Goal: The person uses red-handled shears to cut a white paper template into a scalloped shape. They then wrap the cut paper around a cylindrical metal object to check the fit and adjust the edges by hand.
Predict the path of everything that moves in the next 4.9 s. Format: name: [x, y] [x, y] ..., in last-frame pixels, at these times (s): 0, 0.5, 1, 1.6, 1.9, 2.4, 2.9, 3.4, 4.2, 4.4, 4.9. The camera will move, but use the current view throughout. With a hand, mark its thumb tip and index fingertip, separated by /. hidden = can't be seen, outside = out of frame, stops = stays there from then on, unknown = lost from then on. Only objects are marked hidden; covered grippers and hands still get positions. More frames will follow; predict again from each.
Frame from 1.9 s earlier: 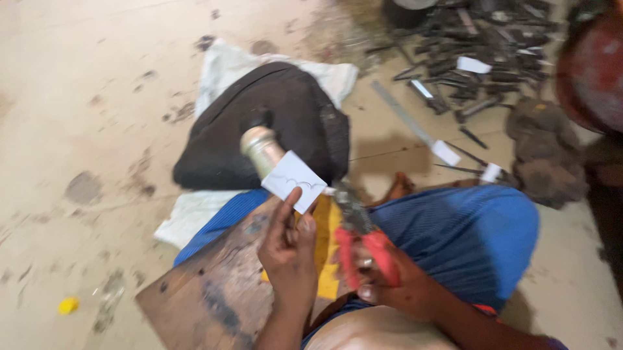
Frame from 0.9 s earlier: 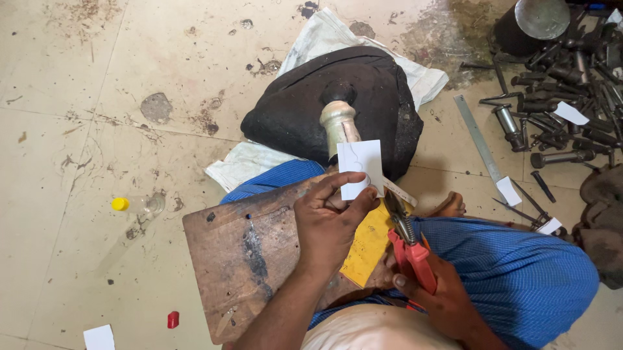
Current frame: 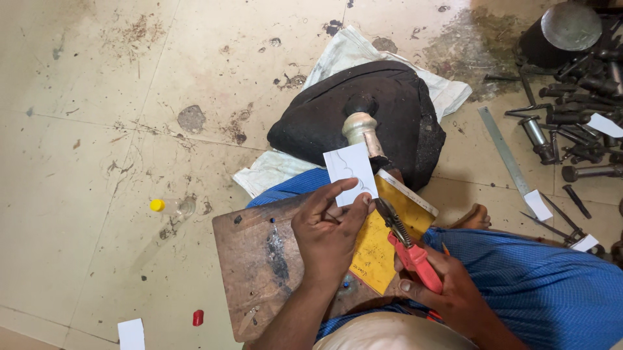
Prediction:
white paper template with scalloped line: [350, 174] [350, 179] [351, 182] [352, 186] [353, 187] [350, 190] [351, 196] [352, 196] [354, 200] [357, 201] [356, 205]
red-handled shears: [406, 246] [407, 248] [407, 255] [407, 255] [407, 257] [408, 256] [408, 262] [408, 264] stops
left hand: [366, 199]/[359, 184] [364, 204]/[356, 188] [362, 209]/[354, 191] [364, 212]/[356, 194] [363, 215]/[356, 195] [363, 218]/[354, 198] [364, 223]/[356, 203] [362, 223]/[357, 204] [366, 227]/[359, 207] [366, 230]/[359, 209] [370, 231]/[363, 212]
right hand: [402, 288]/[400, 267] [407, 290]/[404, 275] [403, 294]/[400, 276] [408, 298]/[399, 270] [410, 300]/[405, 276] [405, 297]/[402, 272] [409, 304]/[404, 253] [409, 304]/[403, 258] [406, 303]/[400, 269] [409, 304]/[404, 257] [410, 307]/[405, 256]

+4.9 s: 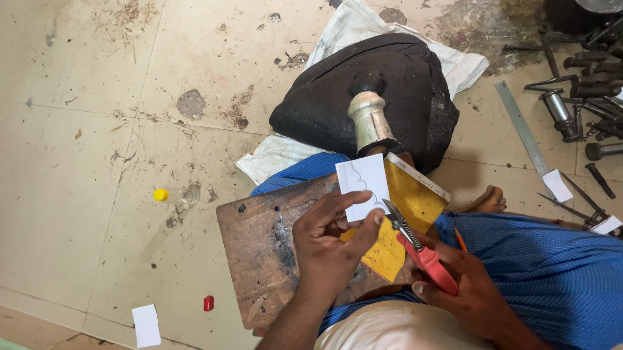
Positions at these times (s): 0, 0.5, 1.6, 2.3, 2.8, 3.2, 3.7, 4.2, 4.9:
white paper template with scalloped line: [362, 188] [362, 188] [363, 197] [361, 211] [351, 200] [360, 201] [344, 183] [328, 163] [251, 144]
red-handled shears: [419, 249] [418, 251] [411, 263] [408, 273] [424, 277] [410, 274] [484, 268] outside outside
left hand: [378, 215]/[370, 195] [374, 217]/[368, 194] [359, 226]/[364, 203] [345, 241]/[359, 223] [338, 220]/[347, 208] [352, 217]/[354, 200] [343, 205]/[334, 188] [328, 180]/[317, 173] [272, 169]/[261, 160]
right hand: [420, 288]/[415, 238] [420, 291]/[415, 240] [416, 300]/[415, 267] [415, 305]/[409, 261] [429, 316]/[420, 260] [413, 307]/[406, 259] [470, 307]/[462, 263] outside outside

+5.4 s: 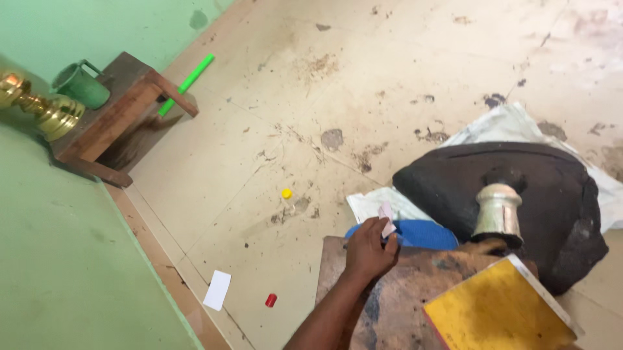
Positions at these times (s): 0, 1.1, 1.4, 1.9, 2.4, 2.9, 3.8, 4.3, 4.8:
white paper template with scalloped line: [386, 220] [473, 244] [502, 259] [539, 272] [552, 286] [547, 289] [543, 284] [542, 287] [542, 295]
left hand: [393, 235]/[386, 221] [471, 257]/[466, 236] [500, 272]/[493, 249] [534, 293]/[525, 266] [549, 306]/[540, 276] [543, 311]/[534, 283] [544, 309]/[534, 281] [544, 314]/[535, 284] [536, 318]/[535, 289]
right hand: [509, 320]/[518, 283] outside outside outside outside outside outside outside outside

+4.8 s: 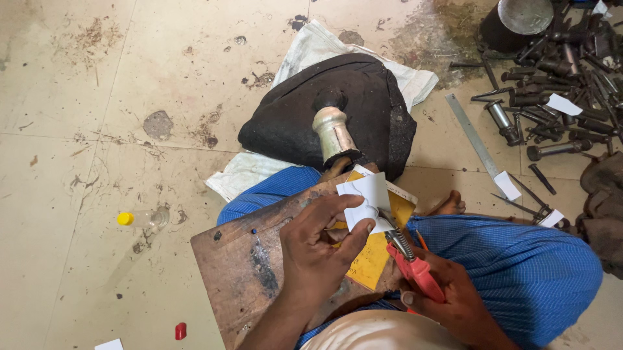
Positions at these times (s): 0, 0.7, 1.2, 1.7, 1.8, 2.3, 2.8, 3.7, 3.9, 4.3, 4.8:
white paper template with scalloped line: [365, 203] [366, 202] [360, 209] [363, 218] [362, 221] [363, 224] [362, 226] [350, 223] [341, 206] [346, 212] [352, 219]
red-handled shears: [408, 259] [408, 257] [402, 263] [402, 271] [403, 272] [404, 276] [403, 278] [401, 281] [407, 275] [410, 270] [405, 273]
left hand: [367, 226]/[359, 201] [364, 225]/[329, 175] [363, 222]/[365, 218] [362, 230]/[362, 232] [362, 232]/[362, 230] [361, 233]/[363, 237] [359, 237]/[360, 240] [343, 236]/[341, 232] [341, 226]/[337, 210] [348, 216]/[348, 194] [348, 220]/[347, 201]
right hand: [404, 296]/[400, 274] [411, 300]/[401, 257] [400, 302]/[395, 279] [404, 316]/[392, 281] [403, 317]/[392, 281] [403, 315]/[393, 273] [403, 317]/[393, 264] [403, 325]/[396, 298] [409, 321]/[400, 289] [411, 317]/[402, 281] [408, 318]/[401, 292]

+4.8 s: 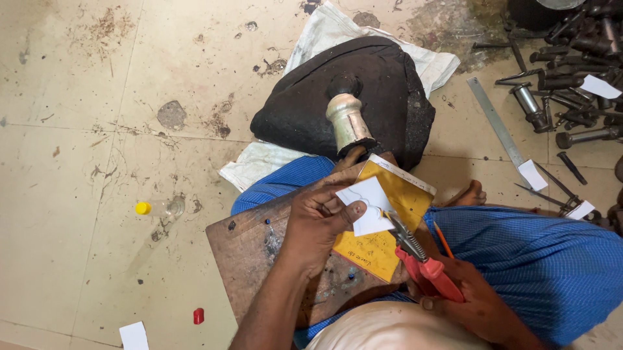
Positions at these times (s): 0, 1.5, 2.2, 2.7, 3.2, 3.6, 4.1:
white paper template with scalloped line: [367, 206] [405, 201] [406, 203] [405, 201] [404, 204] [405, 207] [402, 202]
left hand: [363, 207]/[362, 187] [392, 204]/[386, 204] [394, 206]/[390, 206] [394, 204]/[389, 209] [394, 205]/[390, 204] stops
right hand: [423, 306]/[416, 280] [418, 296]/[413, 276] [420, 292]/[414, 264] [419, 290]/[417, 251] [419, 290]/[423, 242] [420, 285]/[412, 257] [412, 278]/[416, 242]

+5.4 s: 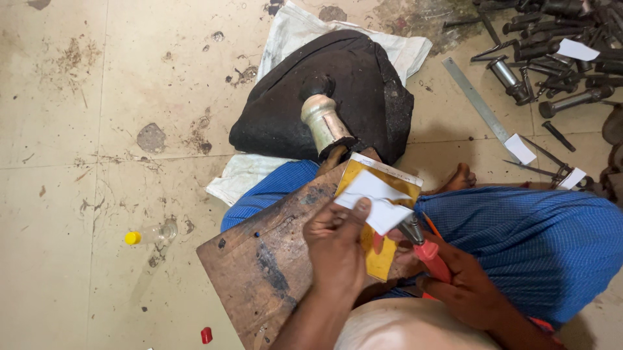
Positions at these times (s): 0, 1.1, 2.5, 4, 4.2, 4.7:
white paper template with scalloped line: [374, 201] [322, 202] [366, 222] [362, 244] [360, 245] [357, 250]
red-handled shears: [415, 243] [429, 207] [407, 250] [407, 260] [405, 260] [404, 267]
left hand: [363, 204]/[360, 200] [315, 207]/[313, 202] [358, 223]/[356, 217] [354, 237]/[347, 243] [355, 237]/[348, 241] [353, 244]/[346, 245]
right hand: [421, 285]/[403, 250] [409, 245]/[399, 215] [405, 283]/[397, 265] [403, 289]/[394, 247] [404, 291]/[392, 248] [401, 295]/[392, 269]

